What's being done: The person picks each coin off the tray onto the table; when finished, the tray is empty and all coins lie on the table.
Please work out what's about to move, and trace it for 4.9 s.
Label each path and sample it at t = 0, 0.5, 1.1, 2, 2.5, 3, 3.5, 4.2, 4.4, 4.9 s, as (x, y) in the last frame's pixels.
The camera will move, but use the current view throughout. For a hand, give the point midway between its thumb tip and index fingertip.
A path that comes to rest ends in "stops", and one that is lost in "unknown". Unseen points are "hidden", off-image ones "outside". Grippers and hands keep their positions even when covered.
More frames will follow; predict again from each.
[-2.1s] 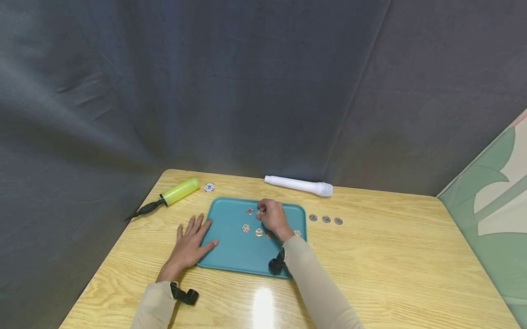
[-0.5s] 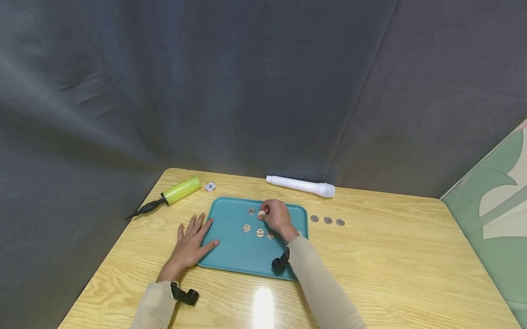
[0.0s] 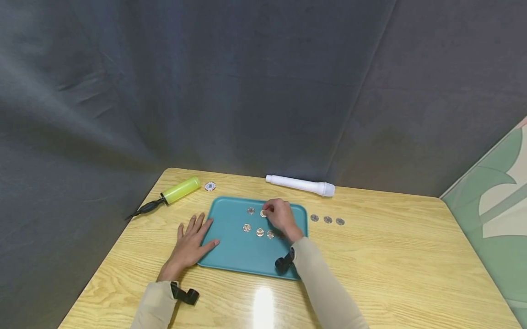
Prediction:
silver coin: (264, 214) (268, 212) (275, 213) (296, 212) (311, 212) (323, 213) (337, 215) (352, 219) stops
right hand: (269, 211) (274, 210) (282, 210) (304, 210) (319, 209) (332, 211) (346, 212) (361, 216) stops

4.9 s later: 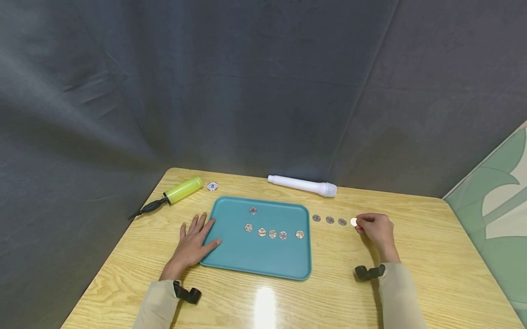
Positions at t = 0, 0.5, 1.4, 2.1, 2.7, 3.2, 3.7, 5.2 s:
right hand: (363, 219) (364, 218) (336, 206) (310, 203) (294, 205) (282, 208) (272, 211) (257, 209)

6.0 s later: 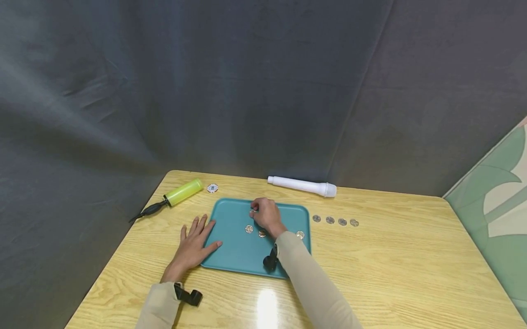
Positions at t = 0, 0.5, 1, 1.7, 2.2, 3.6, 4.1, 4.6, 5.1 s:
silver coin: (254, 211) (255, 211) (256, 212) (254, 213) (255, 213) (270, 213) (279, 211) (291, 209) (306, 211)
right hand: (256, 210) (258, 209) (257, 211) (258, 213) (260, 213) (277, 209) (286, 208) (299, 207) (315, 209)

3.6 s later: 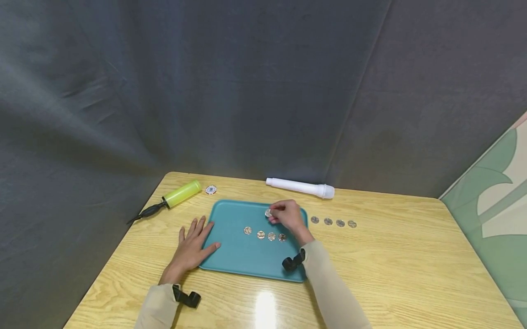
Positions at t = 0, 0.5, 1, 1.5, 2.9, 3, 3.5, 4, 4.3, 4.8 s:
silver coin: (268, 214) (277, 212) (289, 211) (304, 212) (347, 218) (350, 219) (363, 223) stops
right hand: (275, 211) (285, 210) (298, 208) (313, 210) (357, 216) (359, 217) (370, 221) (376, 223) stops

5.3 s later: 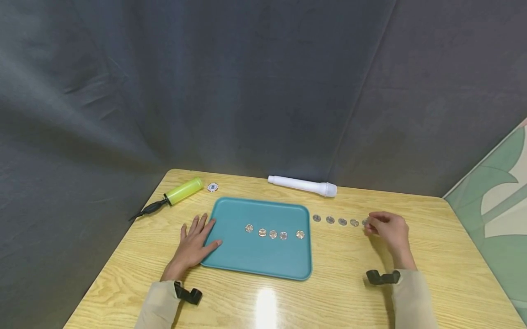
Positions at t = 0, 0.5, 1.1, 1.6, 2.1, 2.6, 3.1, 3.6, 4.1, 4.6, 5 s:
right hand: (375, 216) (355, 213) (320, 221) (309, 227) (305, 231) (302, 232) (302, 233) (302, 235) (304, 235) (309, 230) (314, 228)

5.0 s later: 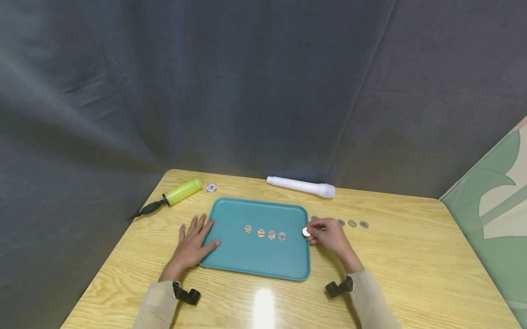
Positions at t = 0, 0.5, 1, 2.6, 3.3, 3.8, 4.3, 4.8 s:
shiny coin: (306, 232) (318, 232) stops
right hand: (312, 229) (325, 230) (326, 231) (325, 226) (310, 221) (293, 226) (287, 233) (285, 234)

